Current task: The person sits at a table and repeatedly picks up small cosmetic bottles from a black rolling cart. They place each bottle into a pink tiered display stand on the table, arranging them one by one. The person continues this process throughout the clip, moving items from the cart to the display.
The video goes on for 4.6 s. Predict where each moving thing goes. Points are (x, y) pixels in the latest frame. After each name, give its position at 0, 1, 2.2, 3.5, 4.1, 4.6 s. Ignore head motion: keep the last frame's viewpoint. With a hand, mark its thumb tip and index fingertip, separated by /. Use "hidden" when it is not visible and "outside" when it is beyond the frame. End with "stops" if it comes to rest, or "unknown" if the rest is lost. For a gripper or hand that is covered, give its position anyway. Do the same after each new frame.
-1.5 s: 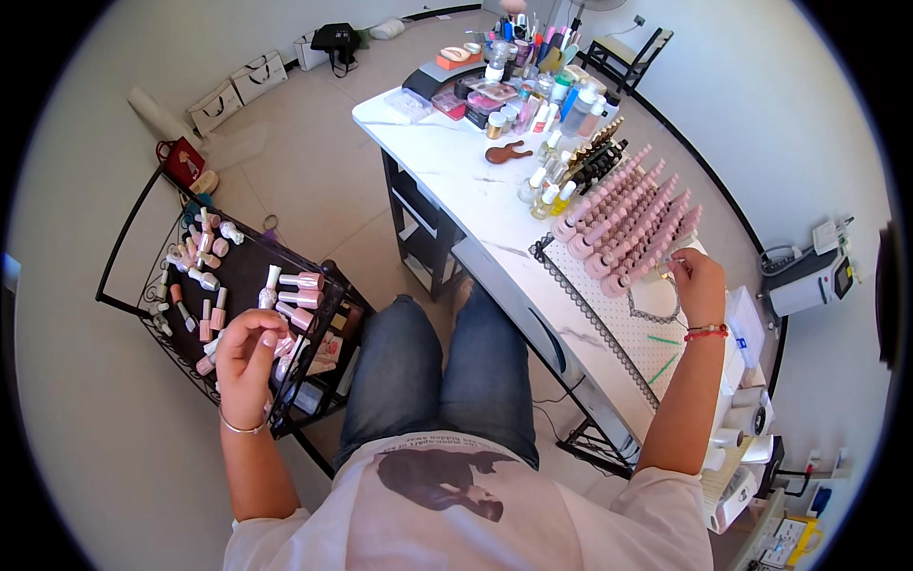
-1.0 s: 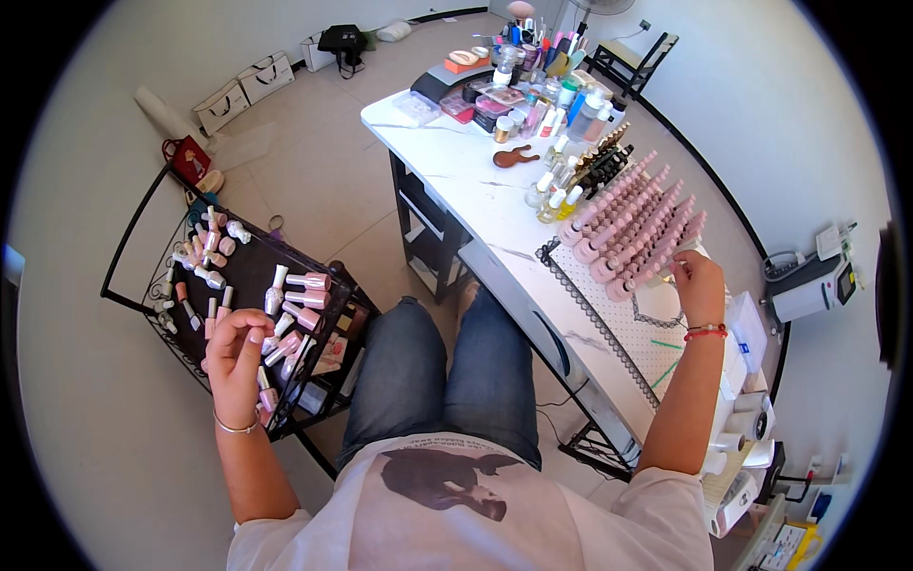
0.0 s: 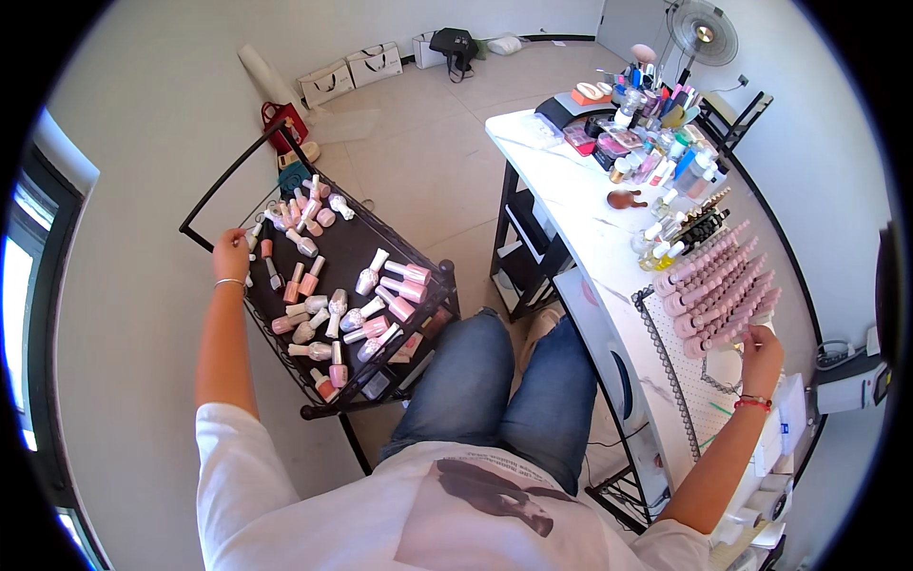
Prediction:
pale polish bottle with white cap: (254, 233) (259, 235) (608, 405) (723, 348) (724, 349) (730, 352)
left hand: (240, 238)/(240, 233) (261, 245)/(249, 241) (501, 409)/(526, 357) (245, 253)/(247, 247) (226, 251)/(225, 245) (247, 258)/(249, 258)
right hand: (746, 336)/(751, 326) (764, 340)/(784, 322) (634, 417)/(640, 404) (734, 345)/(739, 340) (736, 347)/(741, 340) (738, 352)/(744, 342)

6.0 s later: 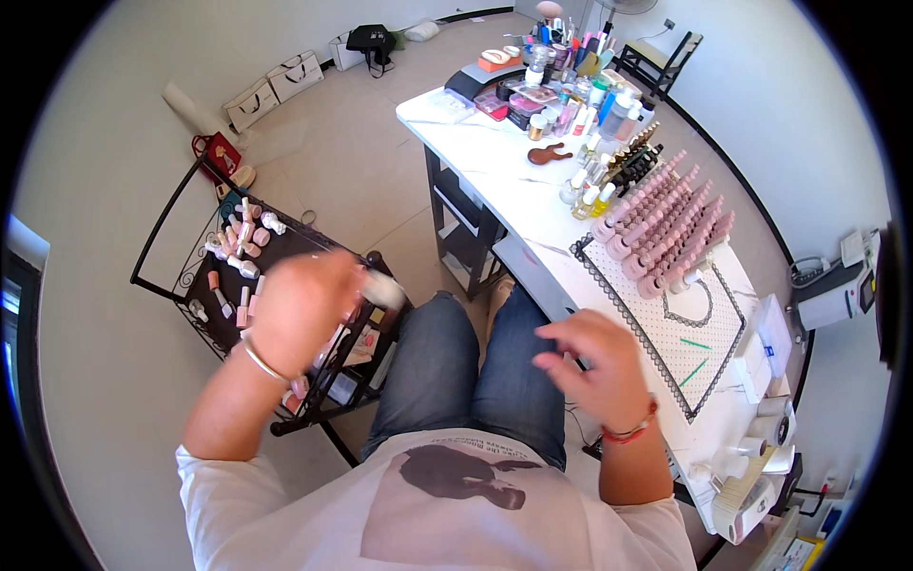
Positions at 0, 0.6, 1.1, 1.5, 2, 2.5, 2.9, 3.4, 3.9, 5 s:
clear polish bottle with white cap: (377, 288) (458, 356) (522, 406) (708, 309) (682, 292) stops
clear glass bottle with white cap and gold collar: (198, 310) (198, 310) (198, 310) (198, 310) (198, 310) (194, 303) (191, 299) (188, 296) (190, 299) (187, 281)
left hand: (350, 281)/(337, 278) (521, 419)/(494, 407) (525, 426)/(512, 387) (404, 346)/(407, 309) (325, 316)/(326, 298) (250, 294)/(249, 287) (209, 291)/(209, 293) (196, 301)/(191, 291) (202, 312)/(198, 303) (200, 285)/(189, 280)
right hand: (546, 360)/(552, 334) (516, 423)/(520, 391) (519, 424)/(526, 393) (682, 320)/(698, 303) (669, 304)/(686, 296) (665, 308)/(684, 296) (667, 309)/(683, 296) (665, 308)/(681, 298) (665, 309)/(681, 302) (675, 311)/(684, 294)

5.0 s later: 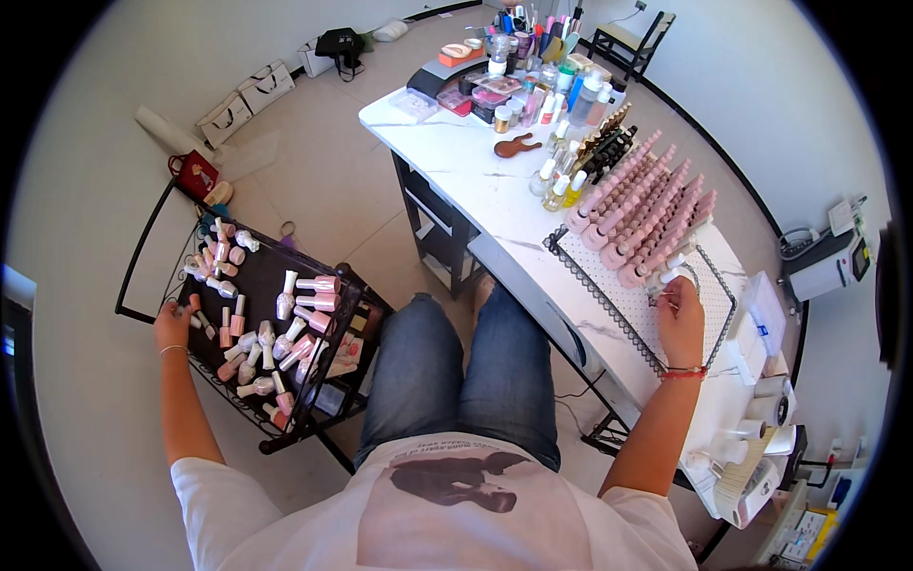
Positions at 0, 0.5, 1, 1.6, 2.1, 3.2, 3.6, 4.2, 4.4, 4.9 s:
clear glass bottle with white cap and gold collar: (173, 304) (365, 371) (486, 387) (494, 395) (580, 383) (653, 293) stops
left hand: (186, 307)/(175, 302) (345, 349)/(361, 336) (464, 385)/(457, 367) (462, 399)/(460, 399) (466, 406)/(476, 388) (256, 351)/(257, 342) (232, 349)/(233, 339) (188, 355)/(188, 345) (175, 350)/(170, 338) (211, 320)/(200, 317)
right hand: (662, 298)/(670, 280) (579, 366)/(584, 341) (508, 406)/(507, 388) (527, 393)/(534, 390) (587, 378)/(602, 368) (660, 286)/(667, 278) (658, 291)/(665, 278) (659, 292)/(665, 277) (658, 293)/(666, 276) (695, 282)/(691, 276)

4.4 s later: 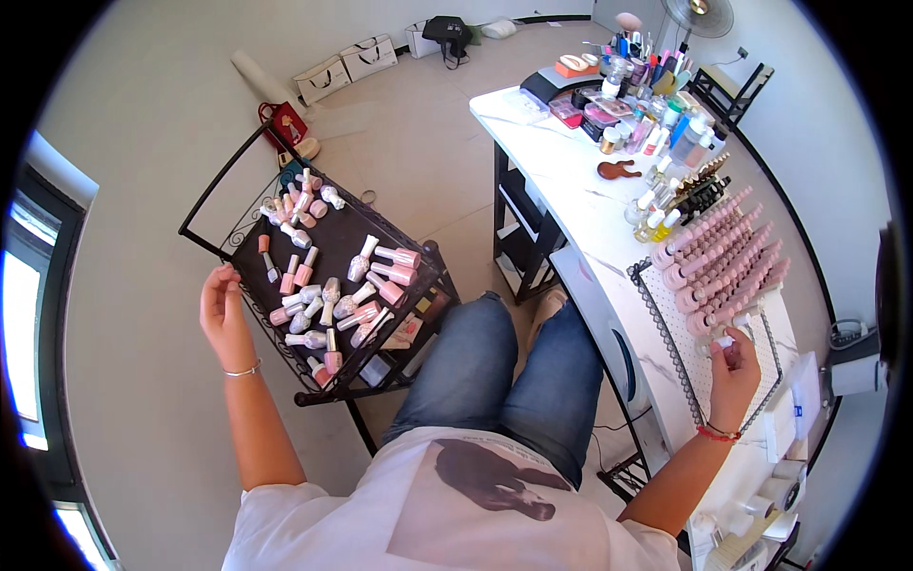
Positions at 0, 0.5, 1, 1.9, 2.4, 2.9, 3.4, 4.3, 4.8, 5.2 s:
dark mauve polish bottle with grey cap: (270, 267) (263, 262) (263, 263) (560, 328) (637, 181) (626, 192) stops
left hand: (233, 283)/(231, 270) (273, 264)/(263, 259) (273, 270)/(264, 269) (482, 373)/(494, 338) (312, 304)/(310, 286) (242, 283)/(245, 277) (284, 237)/(276, 234) (297, 245)/(273, 245) (297, 236)/(274, 236) (319, 238)/(305, 223)
right hand: (717, 346)/(728, 331) (752, 344)/(751, 337) (763, 353)/(760, 345) (601, 321)/(609, 314) (640, 165)/(653, 160) (633, 175)/(646, 170) (586, 282)/(583, 252) outside unknown

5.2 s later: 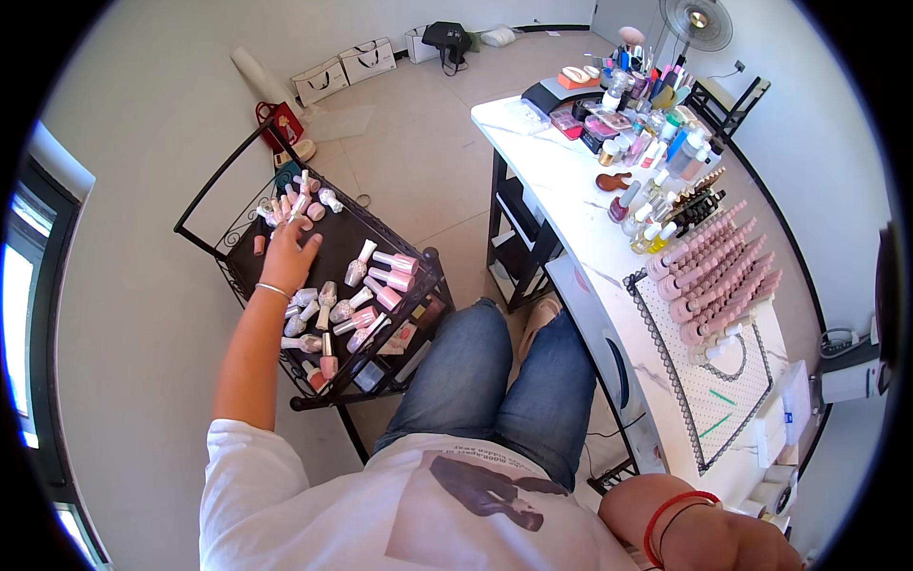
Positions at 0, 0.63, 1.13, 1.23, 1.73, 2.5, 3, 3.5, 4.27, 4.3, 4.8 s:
lilac glitter polish bottle with white flower cap: (348, 305) (365, 294) (331, 292) (329, 291) (505, 424) (806, 360) (781, 302) stops
left hand: (317, 240)/(304, 224) (365, 304)/(365, 290) (334, 303)/(332, 286) (329, 301)/(326, 284) (496, 438)/(498, 406) (370, 287)/(358, 232) (328, 253)/(323, 229) (338, 263)/(336, 233) (334, 265)/(332, 238) stops

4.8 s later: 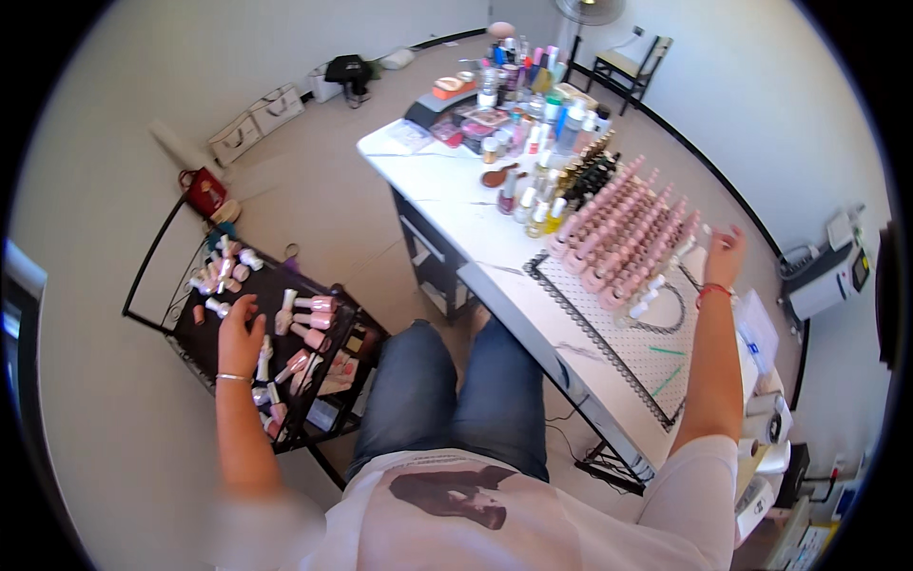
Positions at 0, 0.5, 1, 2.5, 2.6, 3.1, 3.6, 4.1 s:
beige glitter polish bottle with white flower cap: (265, 355) (263, 354) (261, 352) (462, 399) (469, 398) (739, 232) (699, 250) (696, 248)
left hand: (258, 320)/(252, 299) (276, 334)/(267, 323) (271, 368)/(251, 348) (455, 417)/(460, 383) (454, 418)/(459, 379) (245, 324)/(240, 316) (227, 329)/(224, 324) (236, 332)/(231, 326)
right hand: (712, 227)/(729, 225) (649, 287)/(657, 256) (470, 400)/(461, 392) (466, 408)/(468, 387) (474, 404)/(480, 385) (745, 227)/(746, 222) (698, 245)/(706, 250) (694, 245)/(705, 246)

